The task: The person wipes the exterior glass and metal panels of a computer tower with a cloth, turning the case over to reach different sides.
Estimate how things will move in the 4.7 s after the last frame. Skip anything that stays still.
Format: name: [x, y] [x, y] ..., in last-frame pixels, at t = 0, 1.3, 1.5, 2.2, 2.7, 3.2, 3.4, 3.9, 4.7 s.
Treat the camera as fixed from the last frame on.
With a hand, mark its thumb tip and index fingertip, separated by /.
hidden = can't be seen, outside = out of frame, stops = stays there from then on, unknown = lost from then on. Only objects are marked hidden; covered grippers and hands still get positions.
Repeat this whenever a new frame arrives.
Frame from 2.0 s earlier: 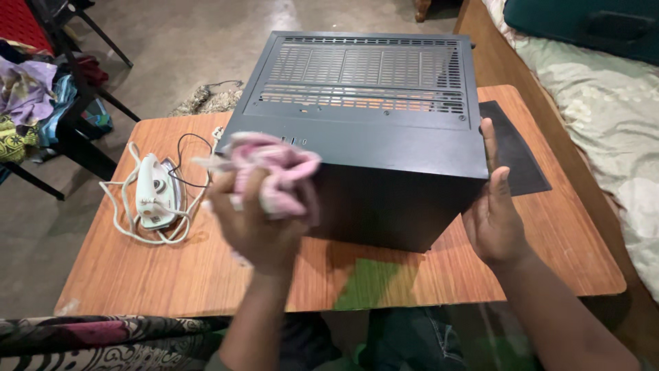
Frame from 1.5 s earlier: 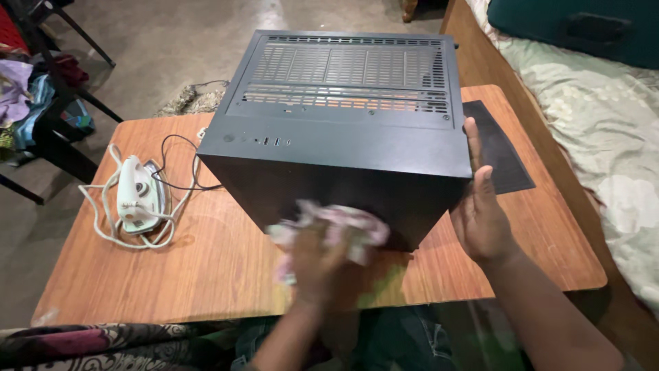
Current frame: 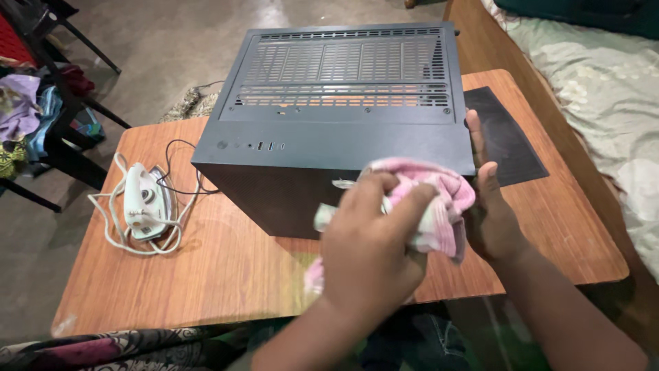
pink and white checked cloth: [417, 206] [313, 61] [316, 56] [357, 50] [259, 29] [240, 55] [361, 75] [221, 37] [250, 47]
left hand: [425, 240]/[433, 188] [431, 80]/[420, 49] [434, 63]/[429, 57] [469, 83]/[473, 65] [359, 22]/[344, 21] [352, 70]/[351, 71] [496, 112]/[491, 98] [325, 27]/[309, 30] [285, 17]/[277, 14]
right hand: [497, 161]/[468, 115] [496, 165]/[474, 117] [495, 166]/[474, 120] [491, 161]/[458, 125] [483, 164]/[460, 123] [486, 167]/[464, 122] stops

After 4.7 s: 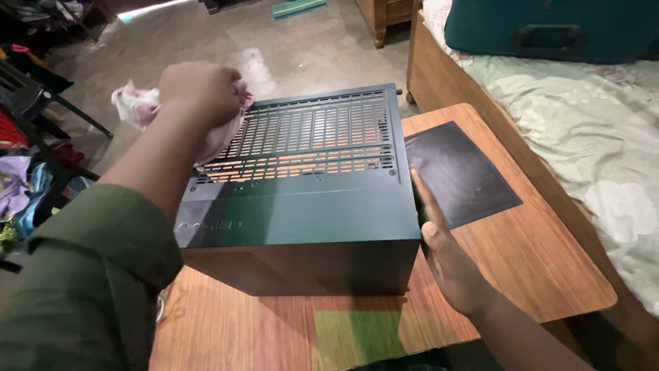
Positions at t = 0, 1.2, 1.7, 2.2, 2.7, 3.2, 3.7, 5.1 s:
pink and white checked cloth: [211, 122] [189, 216] [217, 120] [308, 125] [243, 125] [224, 196] [186, 248] outside
left hand: [240, 92]/[234, 89] [217, 182]/[214, 154] [240, 90]/[235, 79] [414, 149]/[412, 124] [266, 91]/[261, 83] [260, 149]/[257, 138] [220, 209]/[226, 188] [286, 357]/[279, 311]
right hand: [431, 221]/[412, 174] [428, 225]/[416, 174] [424, 225]/[411, 173] [426, 226]/[411, 176] [428, 226]/[409, 177] [424, 224]/[399, 188] [425, 225]/[408, 181] [424, 218]/[422, 168]

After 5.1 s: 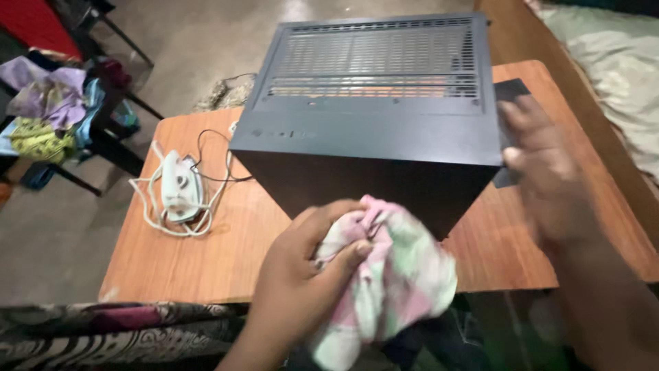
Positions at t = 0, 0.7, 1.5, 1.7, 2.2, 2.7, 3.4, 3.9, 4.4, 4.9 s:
pink and white checked cloth: [383, 273] [385, 294] [396, 249] [393, 280] [377, 267] [394, 297] [378, 301] [398, 275] [417, 269] [425, 279]
left hand: [361, 250]/[355, 212] [327, 233]/[357, 231] [362, 264]/[339, 227] [379, 268]/[368, 246] [388, 285]/[354, 248] [345, 272]/[384, 264] [360, 263]/[349, 251] [374, 289]/[375, 243] [421, 315]/[379, 243] [437, 337]/[409, 256]
right hand: [512, 148]/[515, 101] [417, 277]/[403, 258] [433, 263]/[423, 247] [414, 271]/[399, 262] [388, 290]/[403, 239] [416, 327]/[385, 270] [370, 338]/[382, 252] [394, 300]/[410, 224] [459, 274]/[442, 221] [462, 286]/[395, 245]

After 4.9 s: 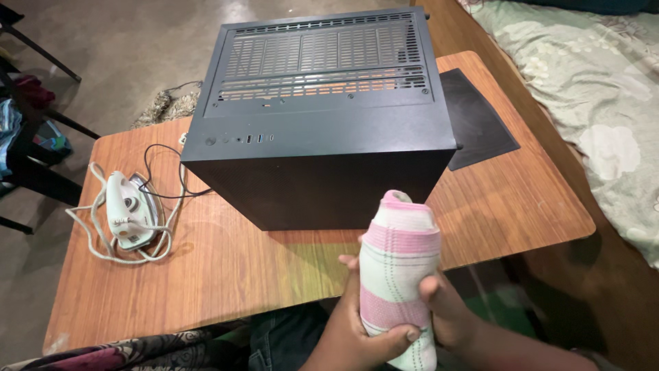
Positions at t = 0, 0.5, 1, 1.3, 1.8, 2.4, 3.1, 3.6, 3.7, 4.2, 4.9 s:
pink and white checked cloth: [398, 273] [435, 256] [399, 41] [333, 62] [346, 83] outside [466, 123] [490, 157] [489, 157] [500, 89] [459, 138]
left hand: [416, 330]/[380, 251] [413, 321]/[370, 235] [248, 121]/[225, 95] [242, 123]/[228, 95] [239, 123]/[226, 94] [239, 123]/[210, 84] [250, 123]/[192, 78] [182, 133]/[207, 100] [187, 132]/[210, 97] [241, 181]/[219, 144] [154, 120]/[180, 105]
right hand: [434, 276]/[365, 243] [448, 270]/[409, 230] [384, 104]/[436, 32] [327, 101]/[353, 46] [345, 121]/[369, 75] [320, 33]/[345, 4] [466, 167]/[506, 113] [490, 148]/[504, 124] [486, 147]/[504, 120] [508, 71]/[511, 61] [455, 129]/[465, 111]

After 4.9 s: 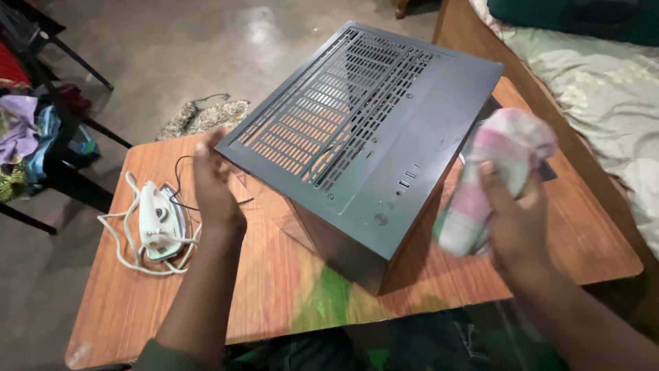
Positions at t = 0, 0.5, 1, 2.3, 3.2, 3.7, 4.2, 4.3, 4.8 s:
pink and white checked cloth: [492, 175] [486, 118] [442, 74] [462, 243] [459, 241] [454, 221] [452, 212] [452, 210] [456, 202]
black computer tower case: [360, 155] [364, 162] [366, 164] [358, 166] [350, 183] [349, 177] [355, 163] [354, 161] [358, 152]
left hand: [196, 148]/[219, 132] [222, 203]/[256, 180] [251, 251]/[270, 211] [260, 119]/[281, 117] [264, 82]/[252, 105] [279, 90]/[252, 106] [296, 83]/[270, 94] [300, 82]/[274, 94] [307, 78]/[287, 89]
right hand: [490, 167]/[497, 148] [474, 121]/[457, 119] [442, 93]/[431, 99] [470, 236]/[459, 219] [476, 208]/[453, 200] [462, 194]/[438, 195] [457, 183]/[437, 184] [458, 181]/[436, 183] [459, 173]/[438, 174]

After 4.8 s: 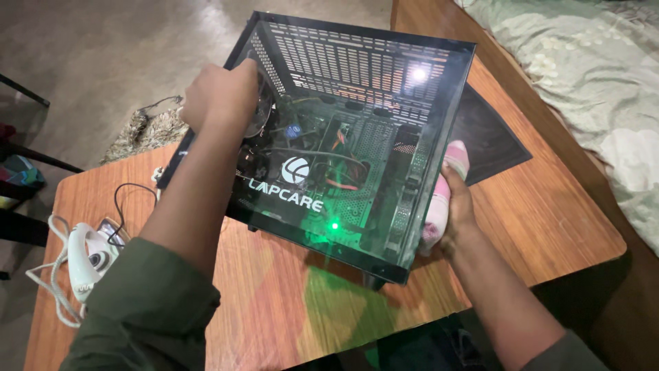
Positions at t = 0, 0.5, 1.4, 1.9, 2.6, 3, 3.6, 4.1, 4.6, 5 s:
pink and white checked cloth: [443, 198] [441, 193] [440, 208] [464, 298] [319, 303] [287, 275] [240, 222] [223, 226] [232, 238] [352, 278]
black computer tower case: [324, 153] [326, 155] [328, 157] [318, 174] stops
left hand: [246, 71]/[227, 86] [258, 69]/[244, 84] [264, 72]/[243, 78] [185, 129]/[155, 110] [287, 327]/[275, 282] [329, 308]/[263, 266] [265, 238]/[227, 225] [240, 229]/[205, 222] [251, 245]/[217, 239] [374, 299]/[343, 271]
right hand: [443, 164]/[420, 166] [443, 159]/[420, 165] [447, 171]/[423, 178] [417, 333]/[482, 257] [309, 360]/[336, 279] [299, 333]/[313, 266] outside/[405, 338] [433, 332]/[429, 275] [416, 311]/[421, 250] [415, 317]/[417, 257]

